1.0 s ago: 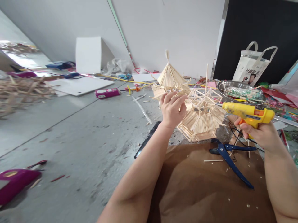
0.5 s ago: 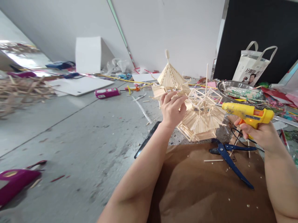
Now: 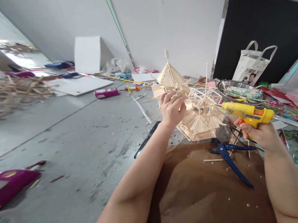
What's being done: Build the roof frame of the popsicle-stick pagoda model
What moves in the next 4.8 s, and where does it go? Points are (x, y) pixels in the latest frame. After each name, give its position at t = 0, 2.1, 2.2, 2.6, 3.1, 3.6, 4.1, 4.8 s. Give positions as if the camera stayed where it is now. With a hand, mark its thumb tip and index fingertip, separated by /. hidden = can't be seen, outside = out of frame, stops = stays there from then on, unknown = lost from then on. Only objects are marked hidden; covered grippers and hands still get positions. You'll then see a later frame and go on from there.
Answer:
yellow hot glue gun: (250, 114) (270, 139) (270, 139) (267, 140) (263, 139) (265, 147) (270, 148) (281, 149)
short thin wooden stick: (213, 160) (213, 160) (213, 160) (213, 160) (218, 157) (216, 146) (241, 144) (223, 132)
left hand: (182, 102)/(188, 99) (199, 137)/(203, 133) (209, 148)/(211, 145) (223, 167)/(215, 168) (214, 158)/(211, 157) (208, 147)/(207, 147) (240, 150)/(237, 154) (226, 138)/(220, 140)
right hand: (239, 125)/(238, 124) (273, 135)/(267, 138) unknown

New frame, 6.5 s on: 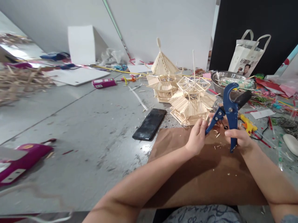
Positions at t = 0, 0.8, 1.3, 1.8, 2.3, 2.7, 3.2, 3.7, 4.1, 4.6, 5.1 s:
blue cutting pliers: (230, 108) (221, 114) (219, 115) (219, 116) (218, 116) (216, 116) (216, 114) (233, 109) (222, 113) (222, 112) (217, 116)
left hand: (207, 120)/(204, 129) (203, 118)/(206, 121) (204, 119)/(207, 122) (205, 119)/(207, 122) (203, 117)/(203, 123) (202, 117)/(202, 122) (202, 117)/(202, 123) (205, 117)/(206, 118) (203, 116)/(204, 117) stops
right hand: (224, 131)/(213, 118) (224, 126)/(222, 110) (224, 127)/(221, 113) (225, 127)/(222, 115) (223, 128)/(221, 121) (220, 127)/(220, 124) (219, 125)/(221, 126) (226, 113)/(230, 109) (221, 120)/(229, 115) (223, 123)/(222, 109) (220, 125)/(220, 112)

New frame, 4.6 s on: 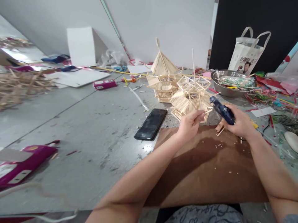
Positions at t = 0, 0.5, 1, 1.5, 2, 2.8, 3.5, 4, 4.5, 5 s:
blue cutting pliers: (223, 111) (218, 115) (218, 114) (217, 114) (217, 114) (217, 115) (227, 111) (229, 124) (225, 125) (225, 125)
short thin wooden stick: (207, 112) (206, 112) (206, 112) (205, 112) (206, 112) (205, 112) (195, 107) (193, 92) stops
left hand: (203, 115)/(206, 116) (203, 116)/(205, 116) (203, 116)/(205, 117) (203, 116)/(204, 120) (203, 117)/(205, 120) (203, 116)/(206, 116) (198, 105)/(197, 106) (195, 93)/(193, 94) (193, 94)/(192, 92) (191, 94)/(189, 91)
right hand: (224, 121)/(223, 107) (221, 124)/(221, 111) (221, 124)/(221, 111) (220, 125)/(220, 112) (221, 124)/(220, 111) (221, 125)/(220, 117) (225, 116)/(233, 113) (220, 107)/(222, 100) (200, 91)/(200, 91) (199, 92)/(200, 92)

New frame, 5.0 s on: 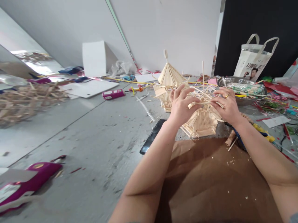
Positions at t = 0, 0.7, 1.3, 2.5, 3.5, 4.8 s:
yellow hot glue gun: (264, 133) (264, 133) (264, 133) (264, 133) (264, 134) (225, 108)
short thin wooden stick: (205, 103) (205, 103) (205, 104) (215, 146) (215, 156) (215, 156)
left hand: (200, 105)/(198, 103) (200, 103)/(197, 104) (199, 105)/(198, 101) (196, 106)/(198, 100) (192, 103)/(195, 101) (193, 104)/(193, 102)
right hand: (210, 103)/(210, 103) (211, 104)/(210, 103) (212, 105)/(210, 103) (222, 146)/(221, 146) (264, 139)/(272, 135) (218, 118)/(218, 118)

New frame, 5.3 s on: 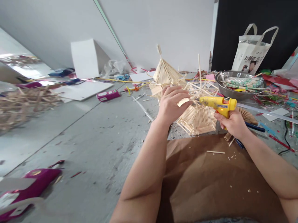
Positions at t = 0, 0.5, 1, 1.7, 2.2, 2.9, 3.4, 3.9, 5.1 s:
yellow hot glue gun: (220, 105) (218, 105) (218, 105) (219, 105) (220, 105) (229, 105) (275, 109) (262, 121) (259, 121)
right hand: (212, 116)/(218, 116) (210, 116)/(216, 118) (211, 116)/(216, 119) (210, 116)/(216, 119) (211, 115)/(216, 119) (221, 114)/(222, 118) (265, 111)/(265, 113) (257, 121)/(261, 125) (221, 151)/(221, 153)

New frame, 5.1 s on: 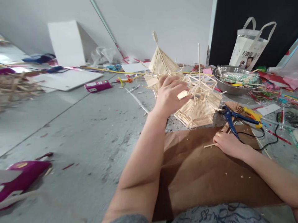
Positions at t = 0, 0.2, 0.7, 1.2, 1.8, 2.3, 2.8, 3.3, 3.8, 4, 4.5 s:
short thin wooden stick: (210, 146) (210, 137) (203, 90) (201, 90) (200, 92) (205, 91) (204, 91) (203, 91) (203, 91) (204, 90) (212, 98)
left hand: (190, 95)/(189, 92) (190, 95)/(189, 93) (191, 95)/(189, 92) (191, 95)/(188, 92) (195, 93)/(196, 94) (194, 92)/(195, 94) (194, 92)/(195, 94) (195, 92)/(195, 93) (194, 92)/(193, 94) (194, 92)/(194, 94) (208, 100)/(208, 96)
right hand: (217, 143)/(216, 145) (218, 133)/(217, 136) (209, 91)/(206, 93) (207, 90)/(206, 90) (207, 91)/(205, 92) (211, 93)/(212, 91) (211, 92)/(211, 91) (211, 92)/(210, 92) (212, 93)/(210, 92) (212, 92)/(210, 92) (216, 101)/(215, 100)

